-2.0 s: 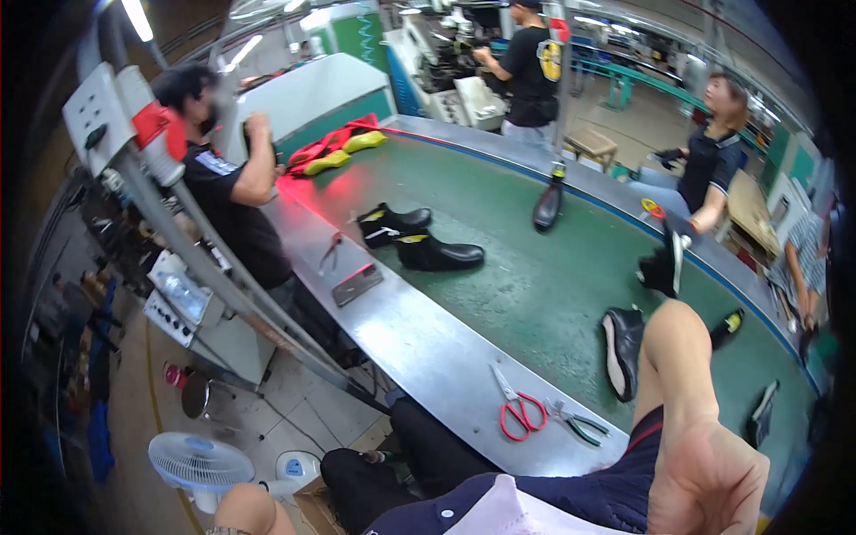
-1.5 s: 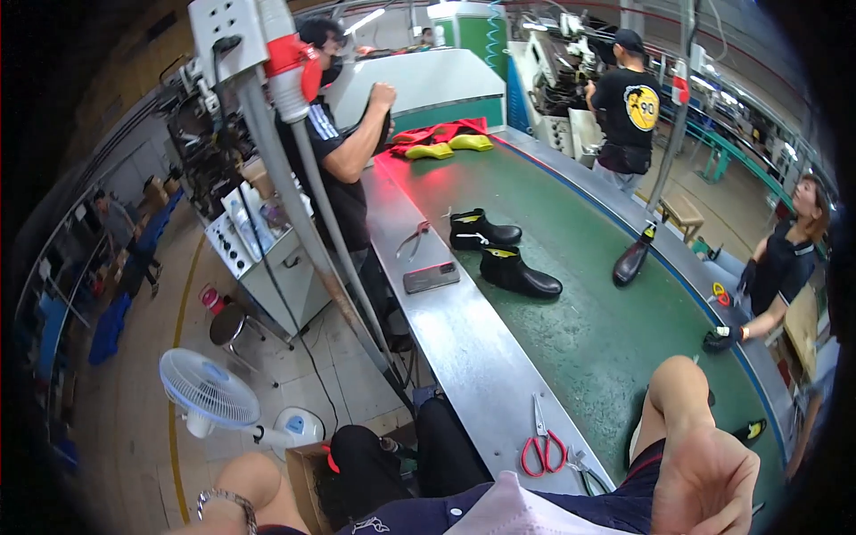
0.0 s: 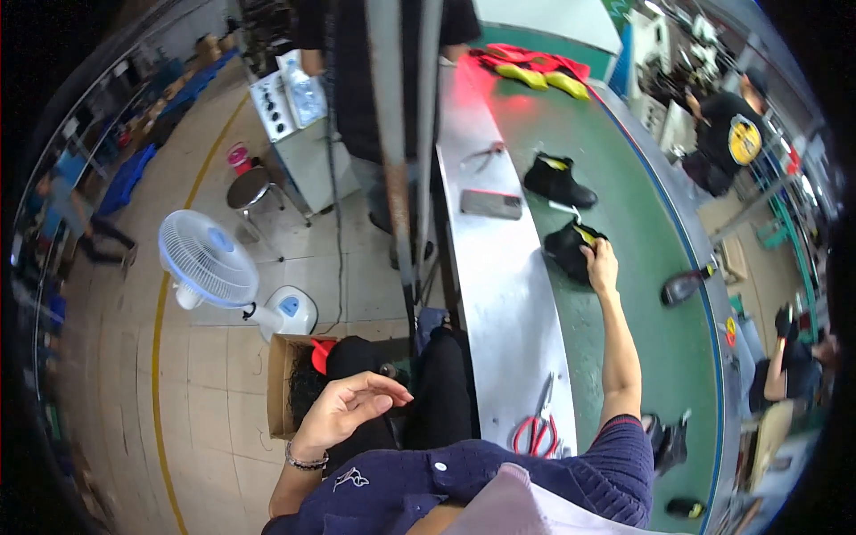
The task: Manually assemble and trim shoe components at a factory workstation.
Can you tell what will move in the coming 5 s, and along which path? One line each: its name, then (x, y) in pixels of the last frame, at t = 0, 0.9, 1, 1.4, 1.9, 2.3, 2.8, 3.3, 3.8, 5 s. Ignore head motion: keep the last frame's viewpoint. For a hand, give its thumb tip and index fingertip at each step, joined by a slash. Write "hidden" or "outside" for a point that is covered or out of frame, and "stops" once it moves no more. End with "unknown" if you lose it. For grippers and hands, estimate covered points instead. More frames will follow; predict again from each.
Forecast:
black leather ankle boot: (572, 251) (430, 360) (399, 352) (324, 353) (336, 360) (397, 345) (383, 363) (375, 357) (396, 383) (326, 360)
left hand: (391, 399)/(403, 391) (431, 434)/(405, 348) (404, 421)/(365, 348) (341, 404)/(297, 349) (331, 407)/(296, 342) (395, 378)/(373, 328) (379, 376)/(366, 335) (371, 375)/(361, 337) (384, 382)/(371, 344) (288, 373)/(280, 322)
right hand: (583, 247)/(595, 244) (435, 446)/(450, 352) (391, 444)/(403, 358) (347, 403)/(323, 357) (365, 407)/(338, 361) (401, 390)/(407, 360) (388, 391)/(394, 365) (379, 388)/(400, 372) (397, 398)/(420, 376) (329, 411)/(312, 349)

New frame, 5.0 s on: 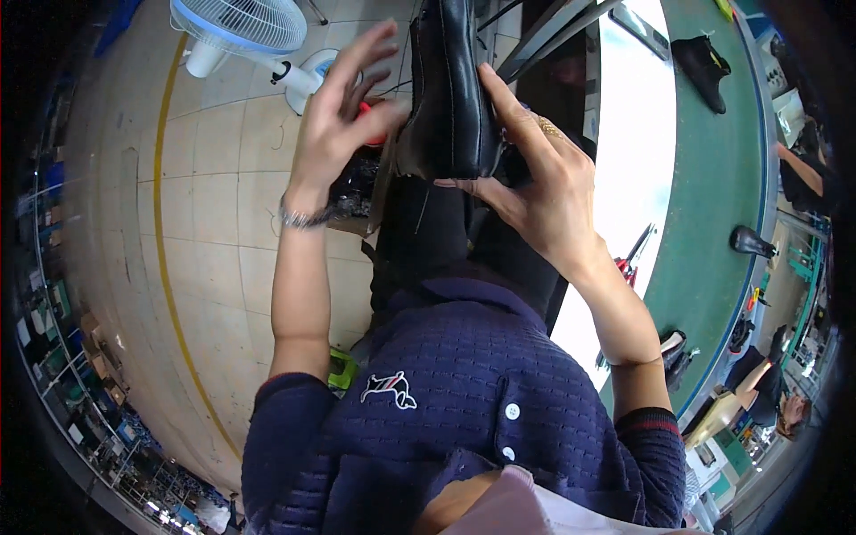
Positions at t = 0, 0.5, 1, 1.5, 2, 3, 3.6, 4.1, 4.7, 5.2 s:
black leather ankle boot: (449, 104) (474, 147) (463, 121) (432, 92) (428, 176) (473, 182) (462, 182) (483, 191) (498, 201) (504, 199)
green-handled lasting pliers: (620, 337) (620, 337) (620, 337) (620, 337) (620, 337) (620, 337) (620, 337) (615, 324) (575, 190) (567, 158)
left hand: (402, 107)/(390, 33) (462, 215)/(456, 124) (458, 200)/(433, 106) (382, 155)/(378, 75) (394, 110)/(422, 128) (486, 116)/(487, 141) (482, 125)/(479, 148) (506, 114)/(509, 90) (519, 123)/(534, 114) (520, 122)/(536, 114)
right hand: (457, 182)/(486, 68) (505, 157)/(465, 93) (475, 131)/(453, 86) (459, 100)/(445, 39) (588, 261)/(613, 252) (596, 267)/(619, 255) (608, 296)/(626, 289) (601, 324)/(622, 320) (571, 218)/(570, 181) (550, 184)/(554, 151)

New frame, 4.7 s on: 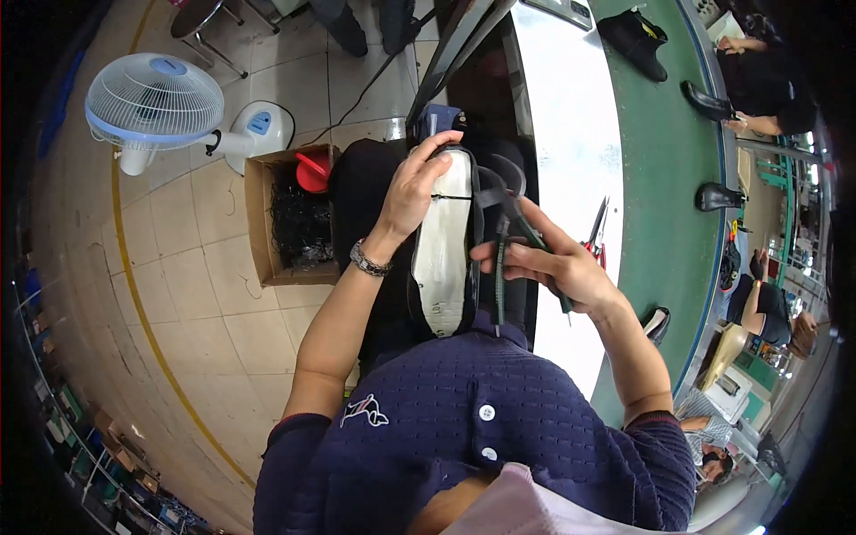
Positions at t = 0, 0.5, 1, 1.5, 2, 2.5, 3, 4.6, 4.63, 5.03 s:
black leather ankle boot: (444, 241) (448, 240) (446, 242) (445, 243) (441, 238) (485, 230) (553, 188) (582, 192) (573, 185) (388, 193)
green-handled lasting pliers: (512, 225) (496, 197) (499, 195) (474, 160) (482, 139) (579, 201) (618, 224) (623, 235) (622, 234) (568, 183)
left hand: (445, 157)/(459, 140) (445, 157)/(461, 141) (440, 154)/(452, 134) (442, 154)/(445, 136) (419, 214)/(396, 171) (479, 294)/(460, 198) (502, 241)/(527, 151) (542, 243)/(555, 142) (529, 238)/(536, 143) (360, 235)/(366, 216)
right hand: (518, 245)/(512, 200) (489, 217)/(488, 173) (504, 227)/(496, 178) (489, 194)/(479, 129) (491, 179)/(480, 110) (520, 244)/(548, 169) (558, 263)/(595, 213) (617, 215)/(588, 201) (617, 216)/(589, 199) (547, 193)/(573, 166)

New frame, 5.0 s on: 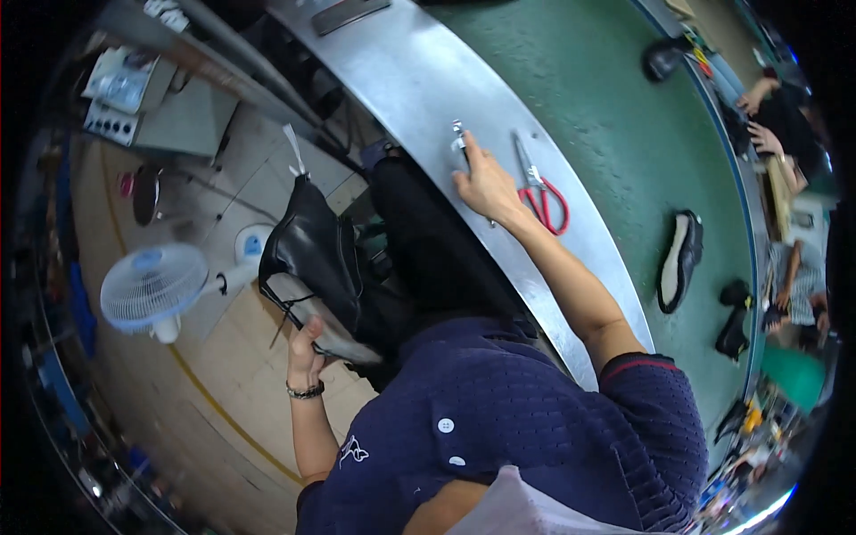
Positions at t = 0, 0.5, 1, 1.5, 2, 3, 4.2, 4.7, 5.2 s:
black leather ankle boot: (318, 274) (331, 305) (342, 291) (360, 276) (361, 283) (347, 279) (376, 198) (365, 178) (382, 194)
green-handled lasting pliers: (467, 154) (466, 151) (466, 151) (466, 151) (466, 151) (466, 151) (533, 202) (424, 164) (424, 197)
red-handled scissors: (538, 190) (530, 195) (533, 198) (486, 237) (406, 297) (555, 222) (555, 240) stops
left hand: (310, 318)/(317, 299) (319, 307)/(336, 298) (329, 290)/(341, 279) (329, 277)/(339, 258) (338, 277)/(321, 262) (180, 316)/(183, 304) (380, 163)/(378, 142) (359, 148)/(348, 145) (404, 223)/(364, 180)
right hand: (454, 178)/(463, 135) (531, 193)/(540, 171) (532, 230)/(547, 209) (503, 271)/(478, 258) (395, 293)/(420, 330) (549, 242)/(563, 233) (525, 199)/(515, 181) (418, 184)/(398, 151) (426, 210)/(411, 171)

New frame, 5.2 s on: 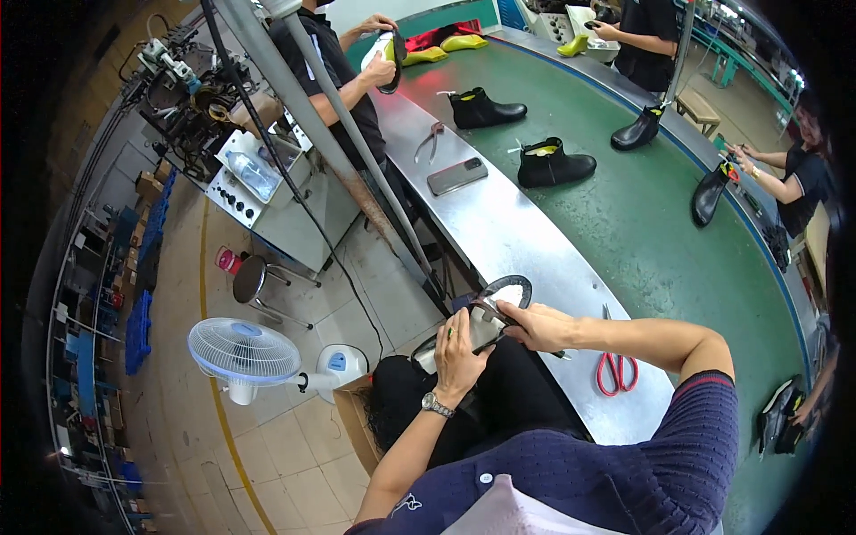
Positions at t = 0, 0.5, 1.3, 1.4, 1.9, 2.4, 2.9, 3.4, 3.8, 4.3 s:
black leather ankle boot: (476, 322) (476, 317) (472, 323) (470, 325) (469, 327) (465, 324) (457, 327) (465, 317) (472, 328) (467, 339)
green-handled lasting pliers: (508, 324) (478, 286) (495, 311) (497, 324) (488, 332) (461, 309) (442, 315) (440, 333) (551, 312) (507, 291)
left hand: (490, 347)/(465, 309) (489, 334)/(471, 304) (462, 329)/(452, 309) (451, 325)/(449, 307) (467, 351)/(449, 316) (468, 344)/(454, 322) (449, 364)/(424, 332) (450, 360)/(420, 328) (506, 335)/(483, 288) (512, 347)/(494, 325)
right hand: (508, 335)/(500, 306) (496, 303)/(479, 271) (500, 323)/(484, 298) (497, 335)/(480, 318) (498, 341)/(479, 319) (484, 327)/(460, 291) (466, 335)/(443, 298) (464, 351)/(445, 319) (550, 328)/(548, 282) (518, 321)/(498, 273)

